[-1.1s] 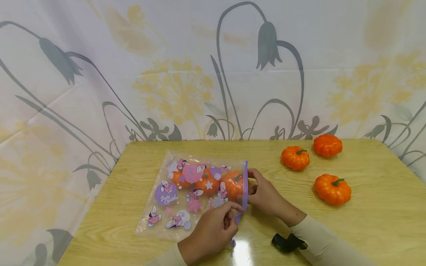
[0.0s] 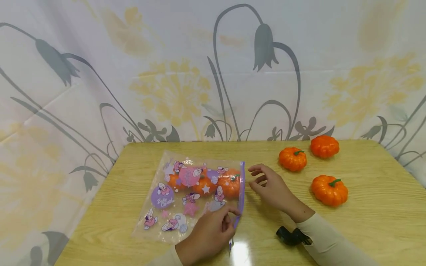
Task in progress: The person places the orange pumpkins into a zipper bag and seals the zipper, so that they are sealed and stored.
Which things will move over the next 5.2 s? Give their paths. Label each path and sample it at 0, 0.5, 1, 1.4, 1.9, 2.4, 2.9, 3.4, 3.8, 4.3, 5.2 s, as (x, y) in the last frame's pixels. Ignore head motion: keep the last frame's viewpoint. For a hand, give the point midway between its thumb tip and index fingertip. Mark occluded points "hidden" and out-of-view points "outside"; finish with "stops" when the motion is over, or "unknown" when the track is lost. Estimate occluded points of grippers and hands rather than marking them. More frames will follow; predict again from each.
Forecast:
clear printed zipper bag: (191, 199) (191, 199) (191, 199) (191, 199) (191, 199) (191, 199) (193, 192) (194, 188) stops
small orange pumpkin: (293, 160) (293, 160) (293, 160) (292, 159) (291, 158) (288, 161) (281, 166) (272, 171) (270, 180) (267, 183) (255, 198)
left hand: (238, 220) (238, 220) (238, 220) (238, 220) (239, 220) (238, 221) (235, 220) (233, 218) (230, 217) (229, 217) (229, 213)
right hand: (251, 175) (267, 160) (285, 147) (288, 147) (291, 151) (289, 154) (282, 157) (272, 167) (269, 176) (267, 179) (257, 193)

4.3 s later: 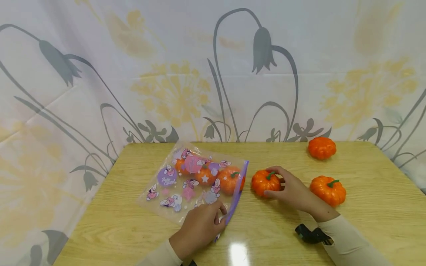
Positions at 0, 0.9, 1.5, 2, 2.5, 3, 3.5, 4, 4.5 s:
small orange pumpkin: (266, 183) (255, 198) (247, 202) (244, 204) (240, 202) (234, 200) (232, 196) (229, 194) (226, 194)
left hand: (228, 216) (228, 213) (230, 209) (231, 210) (233, 211) stops
right hand: (265, 179) (256, 192) (249, 198) (245, 198) (242, 197) (239, 196) stops

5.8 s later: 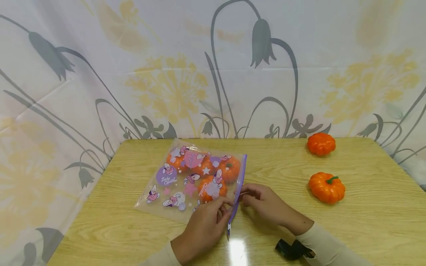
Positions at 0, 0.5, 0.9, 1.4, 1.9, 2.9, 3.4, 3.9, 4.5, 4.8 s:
clear printed zipper bag: (192, 186) (192, 186) (192, 182) (193, 178) (193, 175) (192, 175) (193, 175) (193, 175) (193, 176) (195, 178)
small orange pumpkin: (326, 188) (326, 188) (326, 188) (326, 188) (326, 188) (323, 186) (315, 185) (302, 187) (288, 191) (282, 193)
left hand: (235, 208) (235, 208) (233, 207) (230, 204) (227, 202) (227, 203) (225, 204) (225, 204) (228, 207) (230, 208)
right hand: (240, 194) (262, 183) (278, 177) (293, 170) (317, 168) (317, 180) (309, 180) (295, 183) (283, 187) (279, 188)

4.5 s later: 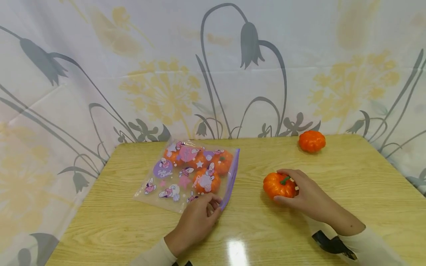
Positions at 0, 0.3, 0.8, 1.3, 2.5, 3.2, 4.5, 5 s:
clear printed zipper bag: (188, 177) (190, 179) (194, 183) (197, 185) stops
small orange pumpkin: (280, 188) (274, 190) (267, 195) (258, 198) (238, 198) (235, 196) (224, 195) (224, 195)
left hand: (223, 206) (225, 207) (231, 212) (235, 216) (237, 218) stops
right hand: (276, 184) (272, 185) (265, 192) (255, 195) (236, 196) (237, 193) (240, 192) (263, 173)

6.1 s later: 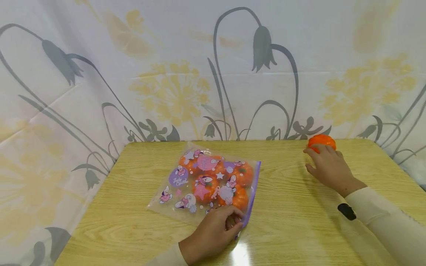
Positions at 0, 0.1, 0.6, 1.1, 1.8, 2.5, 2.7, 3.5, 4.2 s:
small orange pumpkin: (322, 145) (322, 145) (320, 145) (321, 145) (328, 149) (318, 148) (311, 151) (281, 169) (273, 176)
right hand: (306, 158) (308, 156) (312, 147) (314, 148) (320, 147) (315, 148) (308, 149) (282, 163) (277, 175)

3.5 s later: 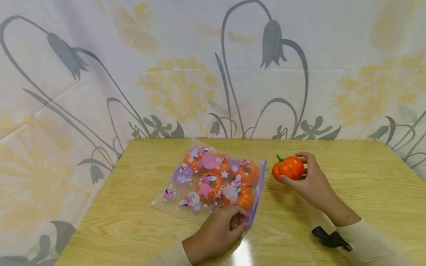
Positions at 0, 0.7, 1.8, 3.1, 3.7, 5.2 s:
small orange pumpkin: (288, 170) (279, 177) (269, 197) (255, 197) (251, 196) (237, 195)
right hand: (289, 164) (283, 176) (274, 198) (263, 198) (261, 196) (257, 199)

